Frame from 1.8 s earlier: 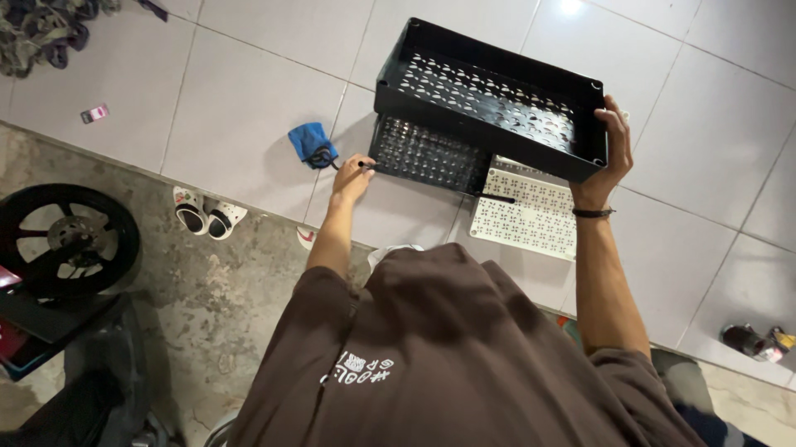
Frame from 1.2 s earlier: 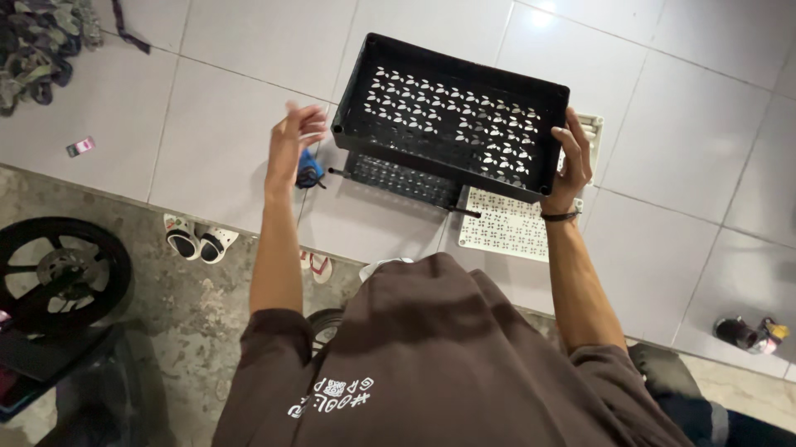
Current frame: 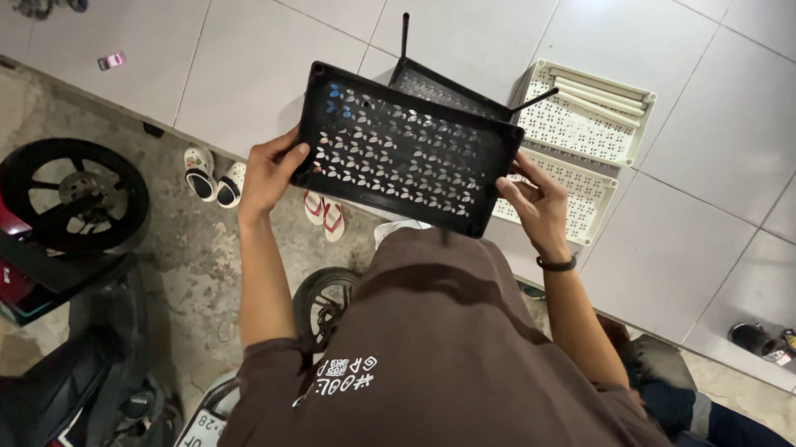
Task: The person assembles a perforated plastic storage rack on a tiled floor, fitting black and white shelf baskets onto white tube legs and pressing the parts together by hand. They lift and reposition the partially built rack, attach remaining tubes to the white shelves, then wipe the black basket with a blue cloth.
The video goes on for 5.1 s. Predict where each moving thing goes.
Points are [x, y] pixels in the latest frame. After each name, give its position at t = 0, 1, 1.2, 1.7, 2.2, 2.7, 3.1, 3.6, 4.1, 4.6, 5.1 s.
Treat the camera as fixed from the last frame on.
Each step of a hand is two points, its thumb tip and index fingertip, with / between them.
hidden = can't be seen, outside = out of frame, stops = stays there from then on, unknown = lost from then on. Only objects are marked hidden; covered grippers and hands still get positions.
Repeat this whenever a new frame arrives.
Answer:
black perforated basket: [407, 151] [402, 193] [410, 189] [419, 167] [411, 163] stops
black tube leg: [499, 165] [499, 165] [499, 165] [499, 165] [499, 165] [509, 157] [505, 154] [527, 140] [521, 166] [517, 161] [511, 156]
left hand: [306, 146]/[306, 124] [340, 179]/[342, 167] [348, 177]/[352, 166] [357, 165]/[358, 143] [382, 158]/[372, 142] [475, 162]/[480, 155] [468, 167]/[477, 149] [464, 161]/[474, 148] [452, 166]/[471, 152] stops
right hand: [503, 183]/[516, 149] [461, 214]/[469, 197] [466, 208]/[470, 192] [471, 187]/[476, 172] [484, 174]/[500, 163] [494, 158]/[497, 156] [493, 155]/[493, 153] [508, 147]/[507, 145] [503, 168]/[505, 162] [499, 165]/[500, 162] [496, 163]/[496, 160]

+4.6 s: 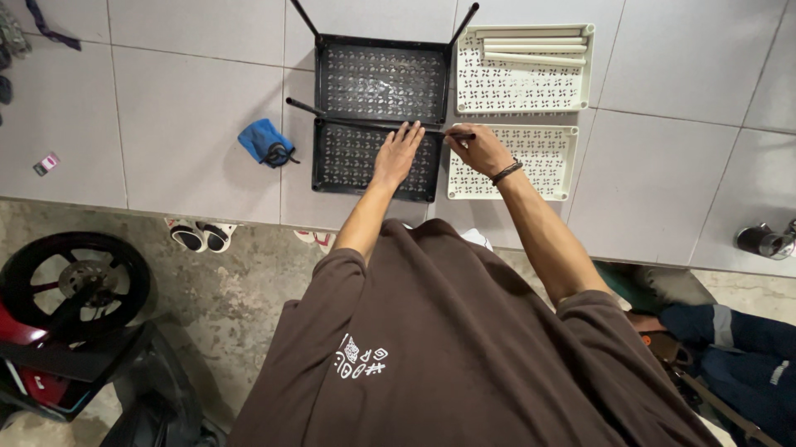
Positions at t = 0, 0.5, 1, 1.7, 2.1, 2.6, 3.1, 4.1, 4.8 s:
black tube leg: [459, 135] [452, 132] [456, 122] [450, 137] [442, 133] [397, 136] stops
left hand: [407, 151]/[420, 129] [405, 152]/[419, 129] [403, 153]/[417, 129] [404, 151]/[418, 126] [397, 156]/[412, 124] [288, 135]/[278, 127] [293, 122]/[288, 102] [292, 104]/[295, 95] [302, 102]/[297, 84]
right hand: [447, 139]/[448, 136] [444, 138]/[443, 136] [443, 129]/[443, 127] [441, 136]/[440, 133] [435, 142]/[437, 126] [358, 69]/[349, 51] [275, 119]/[257, 100] [278, 117]/[278, 111] [278, 128]/[279, 122]

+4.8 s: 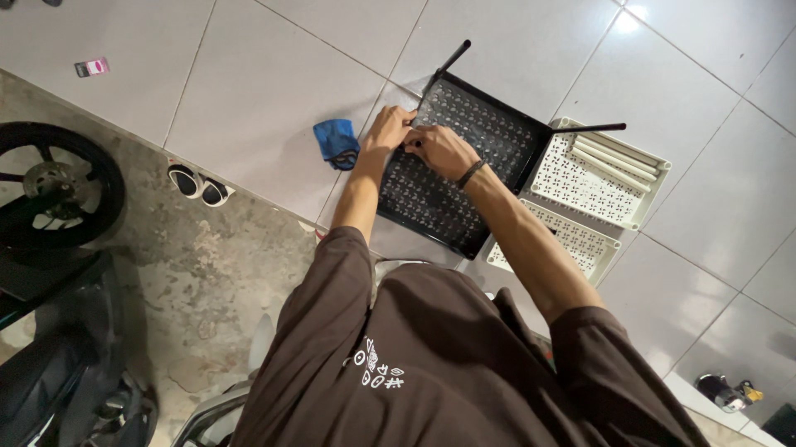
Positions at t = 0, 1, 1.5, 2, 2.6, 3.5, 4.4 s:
left hand: [411, 127]/[415, 111] [393, 135]/[393, 126] [391, 159]/[399, 140] [392, 159]/[397, 144] [391, 153]/[394, 142] [418, 97]/[431, 84] [417, 98]/[424, 91]
right hand: [409, 149]/[409, 143] [422, 143]/[418, 133] [418, 149]/[409, 139] [409, 147]/[404, 138] [419, 142]/[413, 125] [446, 59]/[445, 56] [444, 61]/[445, 60]

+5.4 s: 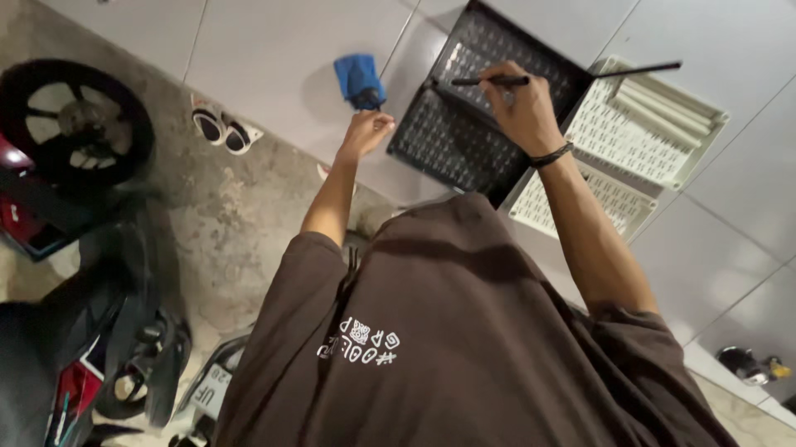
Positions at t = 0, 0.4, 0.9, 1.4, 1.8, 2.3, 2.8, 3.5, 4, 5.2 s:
black tube leg: [490, 81] [403, 160] [387, 156] [388, 158] [385, 152] [391, 159] [389, 161] [416, 155] stops
black tube leg: [638, 71] [638, 71] [638, 71] [638, 71] [638, 71] [638, 71] [638, 71] [638, 71] [613, 84] [613, 91]
left hand: [391, 126]/[390, 120] [385, 146]/[388, 138] [385, 145]/[387, 135] [385, 145]/[386, 137] [386, 147]/[386, 141] [394, 144]/[387, 140] [390, 146]/[385, 140] [434, 174]/[429, 172] [514, 115]/[533, 96] [502, 114]/[531, 104]
right hand: [485, 85]/[487, 76] [405, 158]/[404, 149] [392, 155]/[390, 149] [394, 158]/[388, 150] [389, 157]/[387, 152] [393, 162]/[383, 158] [395, 163]/[390, 161] [582, 71]/[597, 53] [596, 93]/[615, 71] [597, 83]/[600, 86]

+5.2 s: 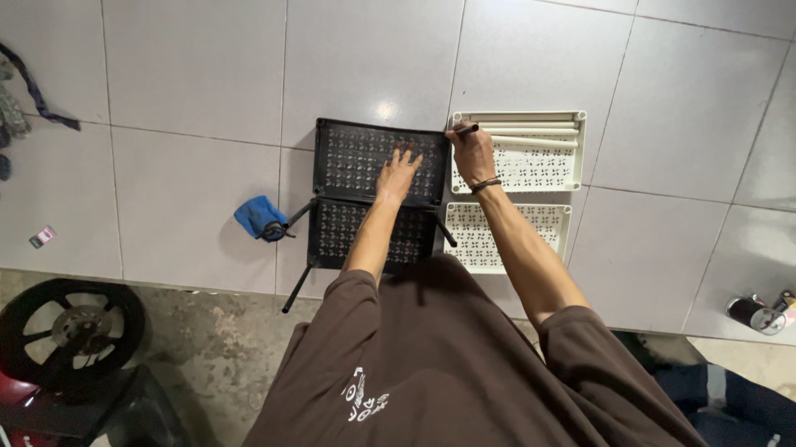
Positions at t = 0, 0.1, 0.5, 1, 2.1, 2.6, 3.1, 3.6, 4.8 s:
black tube leg: [464, 130] [464, 130] [466, 133] [468, 130] [467, 231] [461, 272] [458, 279] [451, 289] [457, 269]
left hand: [401, 173]/[422, 154] [401, 174]/[422, 153] [400, 177]/[421, 155] [403, 176]/[422, 155] [389, 255]/[388, 247] [378, 251]/[387, 248] [374, 251]/[388, 245] [379, 247]/[388, 245] [398, 232]/[392, 236]
right hand: [448, 129]/[454, 129] [450, 129]/[451, 130] [458, 132]/[447, 135] [452, 133]/[457, 129] [453, 225]/[454, 217] [449, 269]/[449, 263] [447, 275]/[446, 270] [451, 282]/[440, 276] [452, 259]/[447, 252]

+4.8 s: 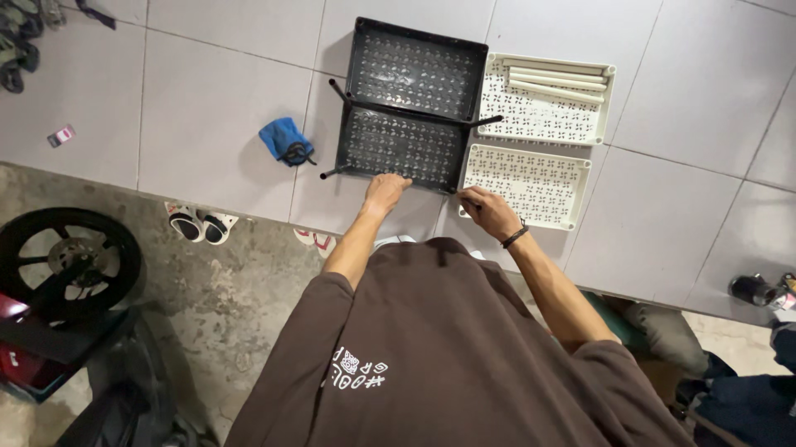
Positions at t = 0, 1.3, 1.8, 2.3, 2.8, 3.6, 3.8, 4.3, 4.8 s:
black perforated basket: [417, 71] [418, 72] [417, 47] [431, 34] [422, 76] [421, 91] [420, 100] [412, 131] [413, 133]
left hand: [409, 181]/[403, 187] [348, 65]/[344, 55] [339, 36]/[330, 17] outside outside/[321, 15] [300, 20]/[318, 21] [306, 35]/[318, 29] [313, 71]/[319, 65] [318, 70]/[324, 65]
right hand: [463, 202]/[458, 195] [467, 96]/[478, 102] [486, 69]/[490, 77] [538, 58]/[544, 44] [532, 94]/[539, 79] [529, 107]/[535, 78] [529, 111]/[535, 85] [516, 108]/[509, 97] [515, 113]/[508, 102]

